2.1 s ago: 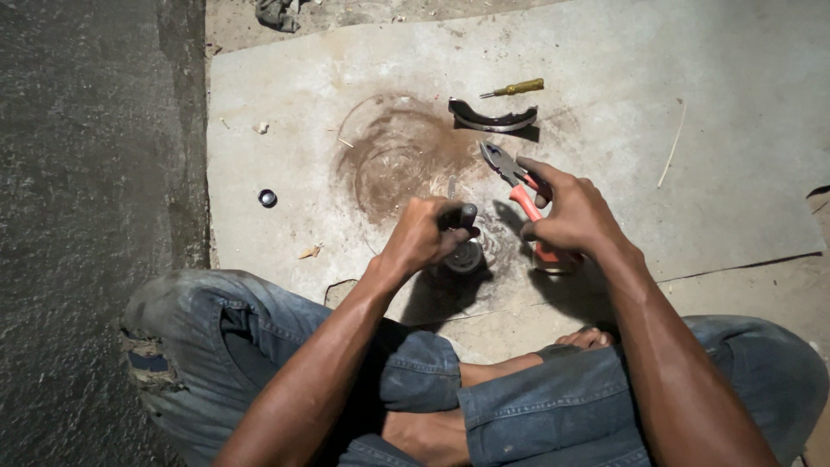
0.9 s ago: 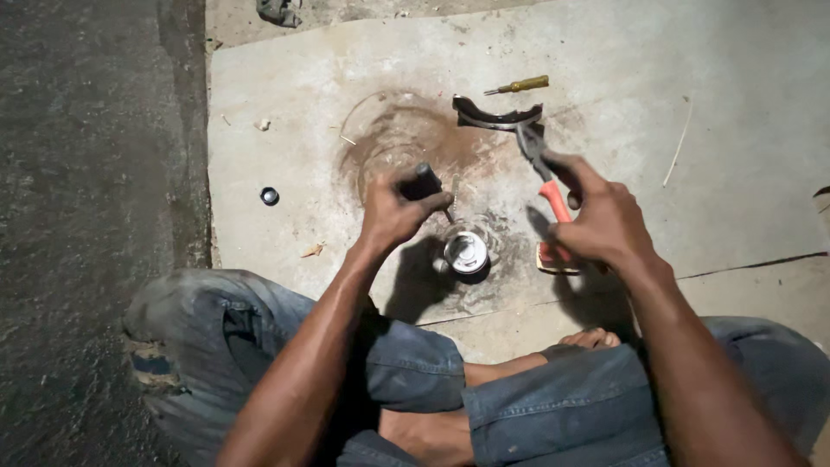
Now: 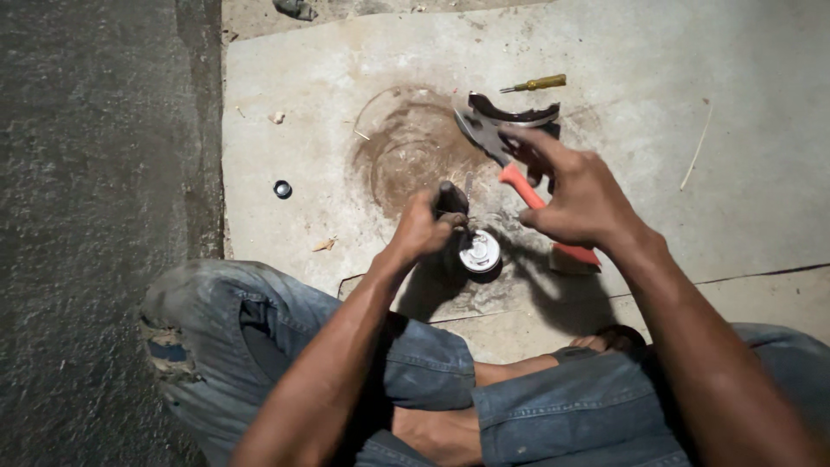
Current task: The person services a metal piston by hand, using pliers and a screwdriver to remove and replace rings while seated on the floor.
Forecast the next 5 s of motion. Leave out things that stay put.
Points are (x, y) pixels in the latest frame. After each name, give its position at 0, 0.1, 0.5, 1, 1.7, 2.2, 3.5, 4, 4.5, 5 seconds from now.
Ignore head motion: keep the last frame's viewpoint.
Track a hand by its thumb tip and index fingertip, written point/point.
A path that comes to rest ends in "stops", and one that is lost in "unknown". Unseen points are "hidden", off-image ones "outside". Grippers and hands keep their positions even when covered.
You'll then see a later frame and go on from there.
red-handled pliers: (514, 166) (502, 152) (482, 157) (496, 163) (605, 138) (556, 151) (560, 194) (569, 194) (553, 191) (553, 191)
black-handled screwdriver: (453, 205) (454, 206) (456, 208) (460, 210) (453, 200) (460, 210) (426, 190) (438, 197) stops
metal piston: (479, 252) (479, 252) (479, 252) (479, 252) (479, 252) (479, 252) (479, 252) (479, 252) (474, 230) (475, 227)
flat hacksaw blade piece: (464, 185) (464, 185) (464, 185) (464, 185) (464, 185) (464, 185) (464, 185) (464, 185) (464, 185) (450, 175)
left hand: (458, 219)/(456, 206) (456, 219)/(455, 209) (453, 222)/(460, 211) (462, 223)/(462, 212) (456, 209)/(457, 197) (463, 223)/(466, 210) (435, 182)/(419, 180) (485, 258)/(475, 213) (490, 267)/(464, 219) (492, 264)/(475, 218)
right hand: (526, 219)/(510, 131) (517, 205)/(495, 112) (493, 205)/(458, 128) (520, 213)/(474, 146) (590, 188)/(609, 122) (558, 203)/(556, 126) (576, 225)/(558, 169) (569, 257)/(570, 245) (507, 218)/(509, 204) (457, 190)/(470, 192)

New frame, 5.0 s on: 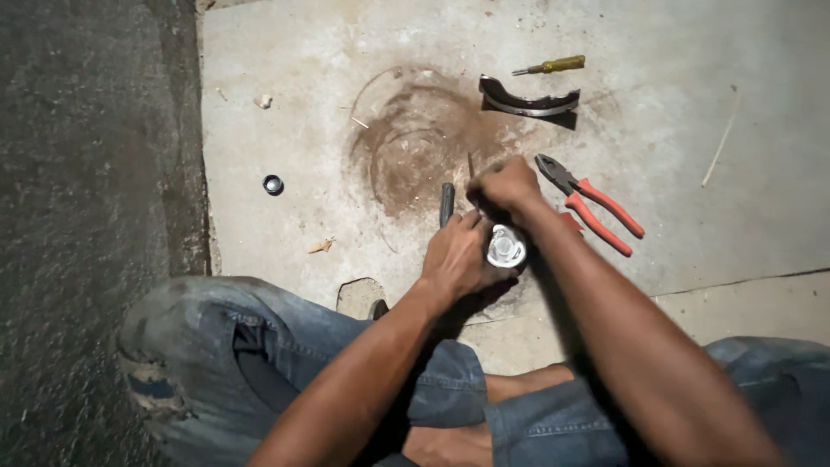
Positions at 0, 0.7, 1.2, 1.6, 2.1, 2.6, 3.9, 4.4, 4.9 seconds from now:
metal piston: (506, 246) (507, 242) (504, 245) (505, 245) (507, 246) (505, 248) (501, 245) (504, 242) (506, 226)
flat hacksaw blade piece: (472, 175) (517, 195) (516, 201) (516, 205) (519, 202) (515, 204) (507, 201) (509, 198) (542, 190)
left hand: (513, 274)/(493, 219) (511, 274)/(508, 218) (513, 275)/(505, 222) (509, 273)/(510, 225) (512, 271)/(512, 225) (510, 273)/(506, 225) (507, 270)/(507, 227) (507, 267)/(509, 222) (514, 253)/(497, 203)
right hand: (471, 183)/(484, 183) (508, 215)/(518, 218) (507, 222)/(520, 223) (504, 227)/(516, 225) (509, 224)/(520, 221) (506, 227)/(519, 224) (503, 225)/(520, 223) (503, 222)/(513, 215) (530, 206)/(528, 205)

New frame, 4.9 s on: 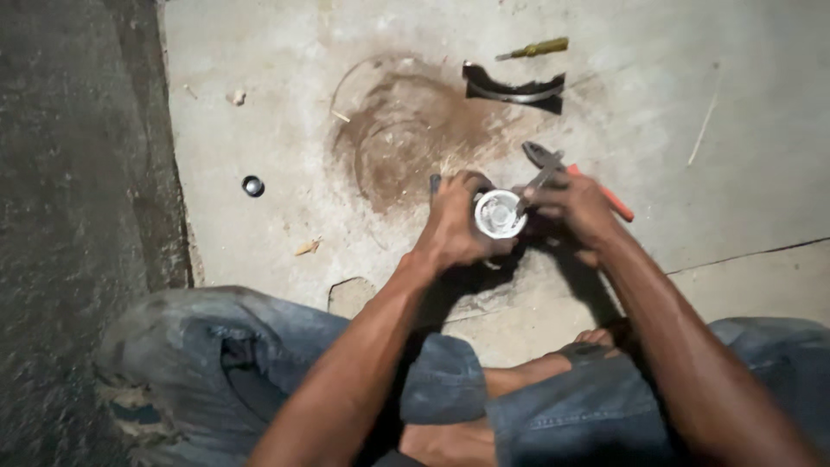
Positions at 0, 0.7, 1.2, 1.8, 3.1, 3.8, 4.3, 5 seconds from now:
metal piston: (499, 215) (477, 245) (500, 345) (495, 333) (482, 200) (466, 206) (476, 206) (472, 209)
flat hacksaw blade piece: (539, 180) (578, 148) (566, 151) (563, 156) (524, 155) (492, 167) (501, 162) (498, 181)
left hand: (509, 244)/(490, 192) (443, 163)/(452, 187) (488, 345)/(481, 322) (484, 310)/(492, 300) (460, 166)/(490, 178) (442, 164)/(462, 170) (452, 168)/(467, 174) (455, 168)/(472, 176)
right hand: (524, 195)/(521, 193) (542, 171)/(542, 166) (549, 166)/(557, 167) (544, 174)/(555, 172) (508, 168)/(508, 175) (472, 187)/(474, 185) (476, 188)/(484, 192) (480, 198)/(485, 195)

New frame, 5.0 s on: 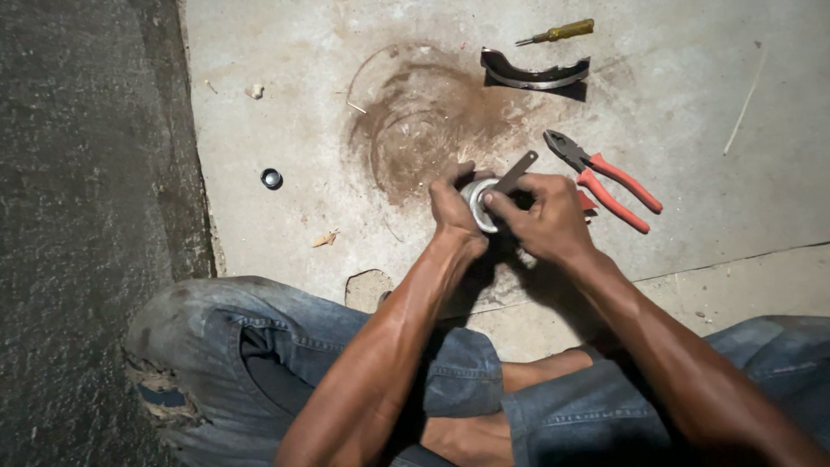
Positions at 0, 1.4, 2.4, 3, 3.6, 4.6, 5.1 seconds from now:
flat hacksaw blade piece: (511, 176) (519, 174) (527, 172) (521, 177) (517, 193) (528, 187) (579, 149)
right hand: (493, 193)/(497, 190) (500, 185)/(508, 184) (504, 191)/(509, 185) (502, 186)/(512, 191) (503, 194)/(502, 187) (498, 195)/(500, 191) (542, 168)/(542, 169)

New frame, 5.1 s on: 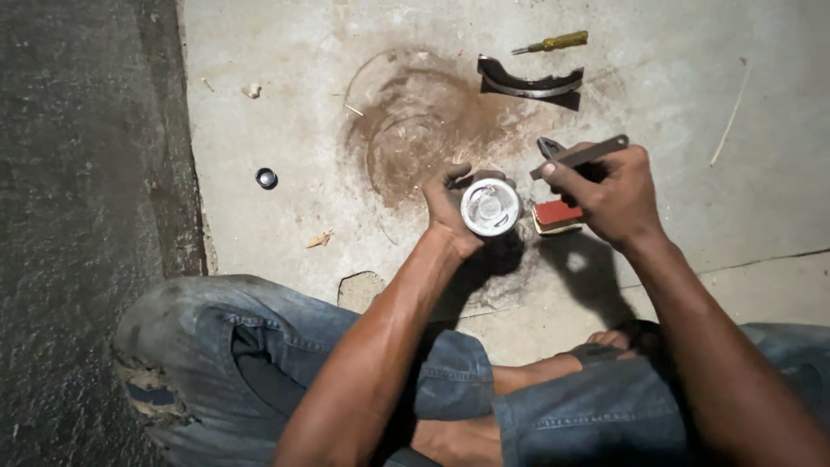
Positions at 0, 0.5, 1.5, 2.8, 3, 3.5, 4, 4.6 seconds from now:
flat hacksaw blade piece: (580, 157) (533, 190) hidden hidden hidden hidden hidden hidden
left hand: (462, 167)/(496, 177) (460, 167)/(490, 178) (466, 172)/(479, 175) (469, 175)/(477, 185) (467, 171)/(480, 182) (467, 175)/(483, 176) (473, 177)/(496, 183) (470, 172)/(500, 177)
right hand: (544, 175)/(544, 175) (516, 192)/(512, 178) (492, 194)/(502, 193) (496, 187)/(508, 194) (497, 188)/(505, 192) (496, 196)/(507, 197) (502, 201)/(514, 202) (524, 180)/(530, 176)

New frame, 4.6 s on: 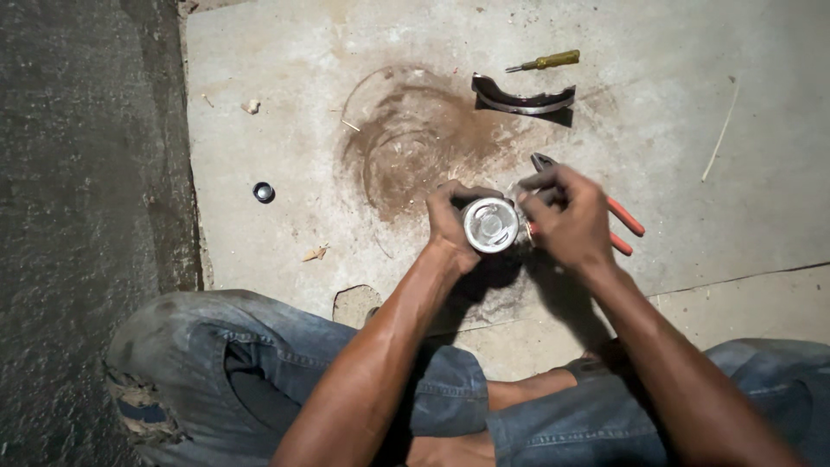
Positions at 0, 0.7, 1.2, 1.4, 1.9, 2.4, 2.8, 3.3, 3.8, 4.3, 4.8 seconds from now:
right hand: (518, 197)/(524, 193) (491, 221)/(501, 223) (495, 225)/(499, 229) (492, 223)/(496, 228) (497, 223)/(500, 227) (498, 219)/(502, 219) (487, 227)/(496, 228) (489, 232)/(497, 238) (490, 227)/(499, 232) (492, 230)/(500, 234) (492, 237)/(500, 236)

